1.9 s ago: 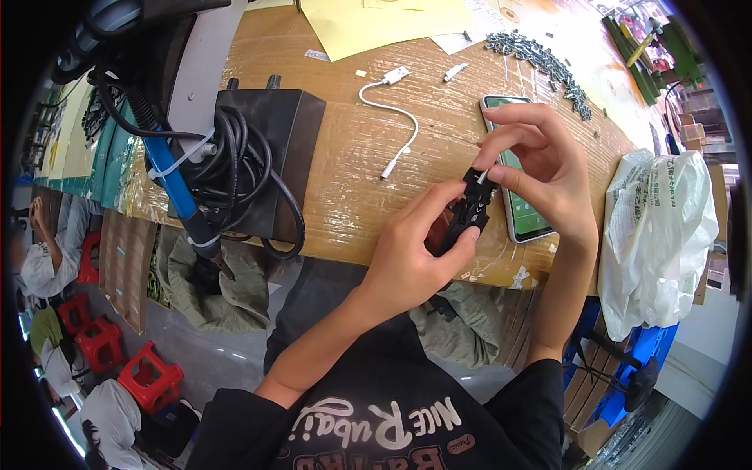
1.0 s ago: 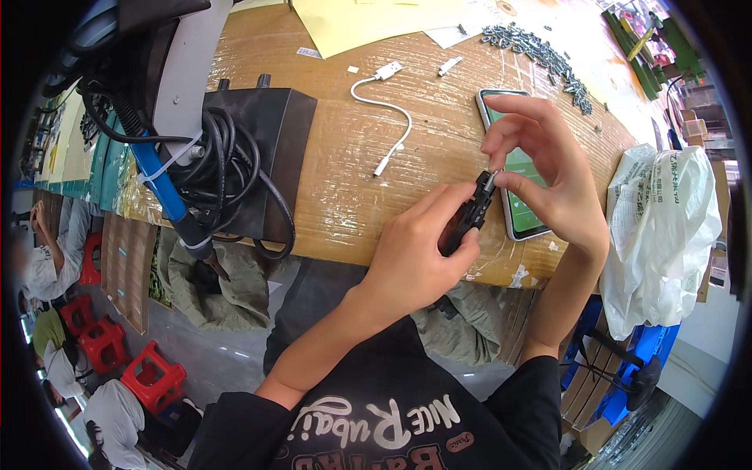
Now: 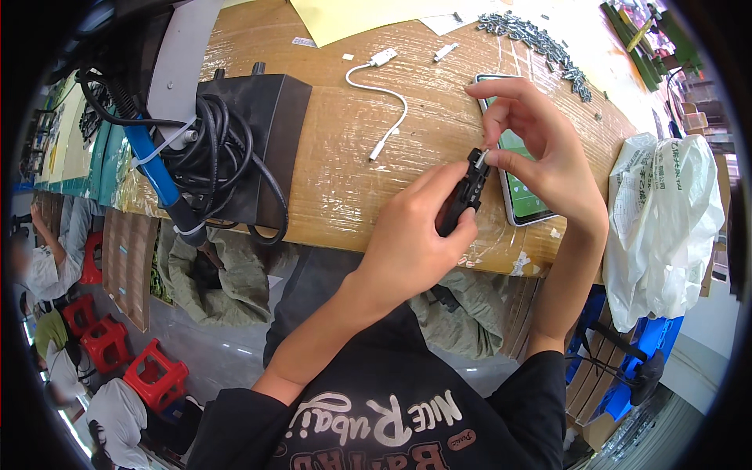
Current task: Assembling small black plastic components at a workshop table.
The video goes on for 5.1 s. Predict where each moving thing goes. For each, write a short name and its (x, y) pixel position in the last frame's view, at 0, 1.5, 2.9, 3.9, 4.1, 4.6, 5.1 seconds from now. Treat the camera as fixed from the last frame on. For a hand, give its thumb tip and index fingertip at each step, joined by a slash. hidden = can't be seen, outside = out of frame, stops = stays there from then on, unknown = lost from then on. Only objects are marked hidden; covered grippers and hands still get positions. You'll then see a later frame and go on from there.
black plastic chassis: (463, 193) (373, 358) (275, 310) (270, 307) (269, 307) (262, 306) (258, 307)
left hand: (468, 215)/(464, 171) (361, 367)/(388, 357) (251, 283)/(247, 274) (247, 279)/(243, 270) (243, 280)/(242, 270) (234, 279)/(232, 269) (234, 280)/(233, 271)
right hand: (497, 160)/(475, 97) (398, 361)/(387, 358) (265, 325)/(266, 305) (258, 320)/(260, 301) (257, 321)/(260, 301) (250, 323)/(252, 306) (253, 323)/(252, 301)

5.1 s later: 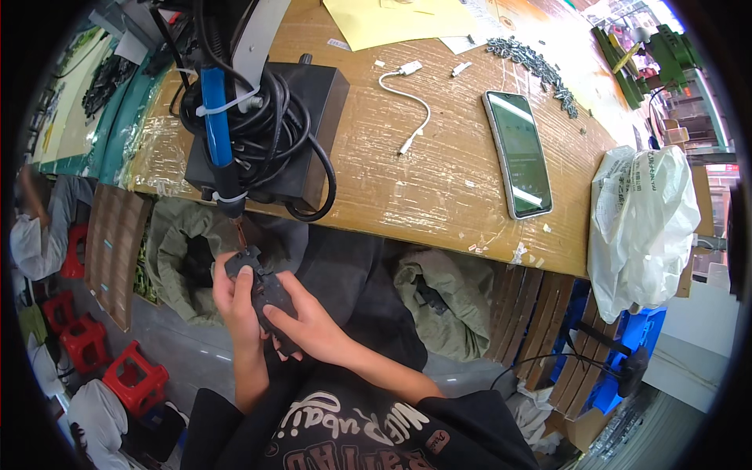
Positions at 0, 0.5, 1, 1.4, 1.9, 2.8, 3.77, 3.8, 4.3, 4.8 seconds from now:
black plastic chassis: (267, 297) (331, 302) (365, 311) (391, 304) (449, 298) (437, 302) stops
left hand: (247, 267)/(246, 257) (315, 276)/(324, 259) (355, 288)/(359, 264) (391, 281)/(396, 273) (355, 267)/(361, 264) (204, 267)/(203, 269) (226, 260)/(215, 263) (221, 260)/(212, 265) (228, 275)/(222, 274) (238, 272)/(235, 270)
right hand: (266, 310)/(265, 289) (326, 320)/(330, 296) (359, 328)/(361, 305) (391, 314)/(394, 302) (453, 307)/(458, 300) (522, 303)/(527, 296) (560, 111)/(569, 101) (559, 109)/(567, 100) (558, 109)/(562, 108) (566, 115)/(568, 111)

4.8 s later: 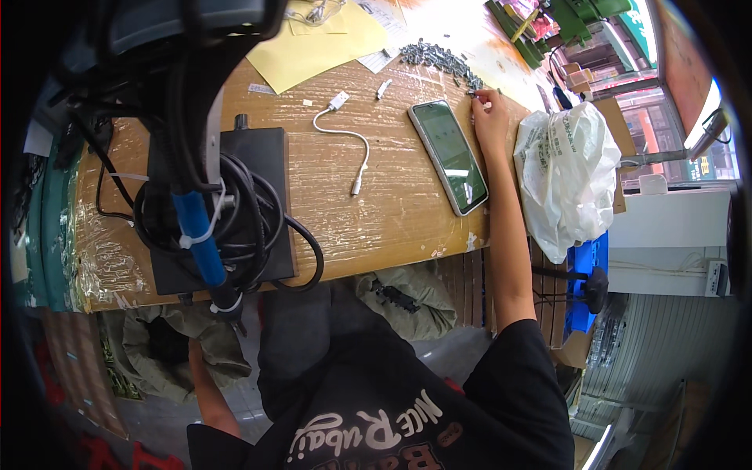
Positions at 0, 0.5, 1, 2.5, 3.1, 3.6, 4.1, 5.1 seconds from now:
bunch of black plastic parts: hidden hidden hidden (51, 310) (77, 224) (116, 159) stops
left hand: (198, 337)/(194, 336) (200, 331)/(197, 330) (179, 339)/(180, 337) (50, 298)/(34, 278) (86, 144)/(77, 138) (132, 363)/(130, 363) (217, 311)/(216, 320) (191, 345)/(188, 359)
right hand: (476, 100)/(477, 96) (474, 100)/(473, 95) (473, 100)/(472, 94) (471, 98)/(469, 93) (468, 95)/(466, 90) (474, 98)/(472, 93) (511, 92)/(511, 88) (497, 85)/(493, 82)

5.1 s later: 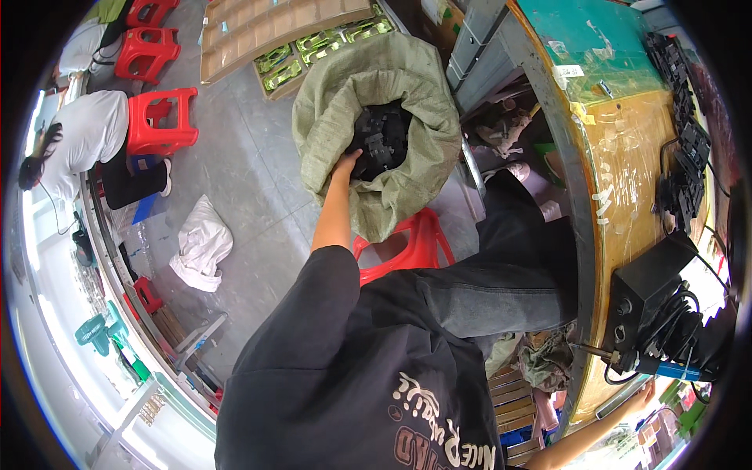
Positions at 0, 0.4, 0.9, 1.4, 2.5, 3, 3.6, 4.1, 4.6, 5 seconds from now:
bunch of black plastic parts: hidden hidden hidden hidden hidden (391, 141) (381, 128) (377, 106) (369, 65) (656, 97)
left hand: (365, 149)/(341, 145) (364, 150)/(357, 155) (380, 165)/(345, 142) (394, 154)/(357, 155) (416, 165)/(385, 145) (414, 167)/(384, 155) (396, 143)/(362, 135) (390, 117)/(355, 108) (394, 68)/(363, 51) (661, 130)/(621, 26)

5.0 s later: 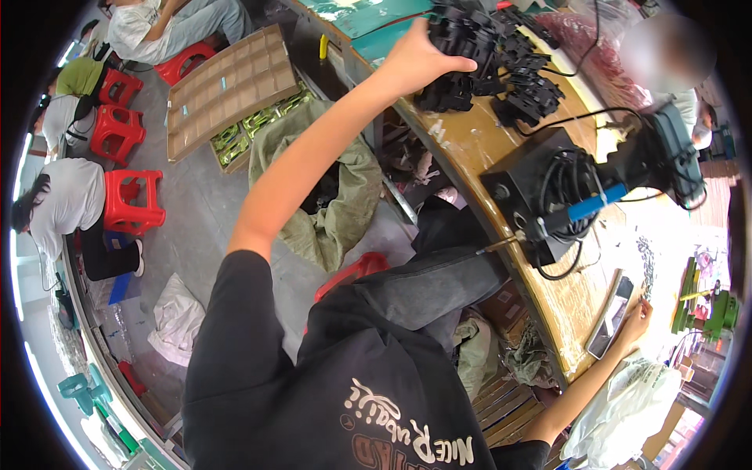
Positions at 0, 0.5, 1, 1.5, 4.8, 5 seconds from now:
bunch of black plastic parts: (461, 54) (495, 83) stops
left hand: (473, 71)/(433, 28) (477, 34)/(434, 6) (340, 49)/(337, 41) (329, 169)/(320, 161) (329, 189)/(316, 184) (320, 187)/(307, 180)

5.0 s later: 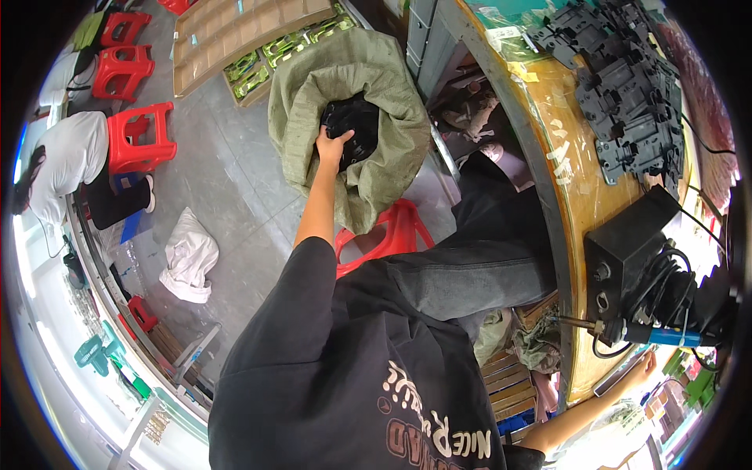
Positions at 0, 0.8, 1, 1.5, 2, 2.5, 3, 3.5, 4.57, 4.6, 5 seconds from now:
bunch of black plastic parts: (341, 122) (280, 101) (244, 70) hidden (689, 111) (681, 114) stops
black plastic chassis: hidden hidden hidden hidden hidden hidden (422, 260) (438, 384) (435, 410) (437, 413) (455, 421)
small metal pin: hidden hidden hidden hidden hidden hidden hidden hidden (454, 430) (456, 428) (484, 420)
left hand: (352, 132)/(336, 122) (290, 100)/(266, 77) (225, 49)/(218, 17) unknown
right hand: (651, 354)/(650, 352) (649, 342)/(650, 340) (649, 343)/(650, 341) (648, 338)/(650, 336) (647, 339)/(648, 337) (648, 341)/(649, 339) (651, 345)/(654, 340) (641, 344)/(640, 342) (452, 434)/(460, 434) (454, 432)/(462, 431) (483, 421)/(491, 422)

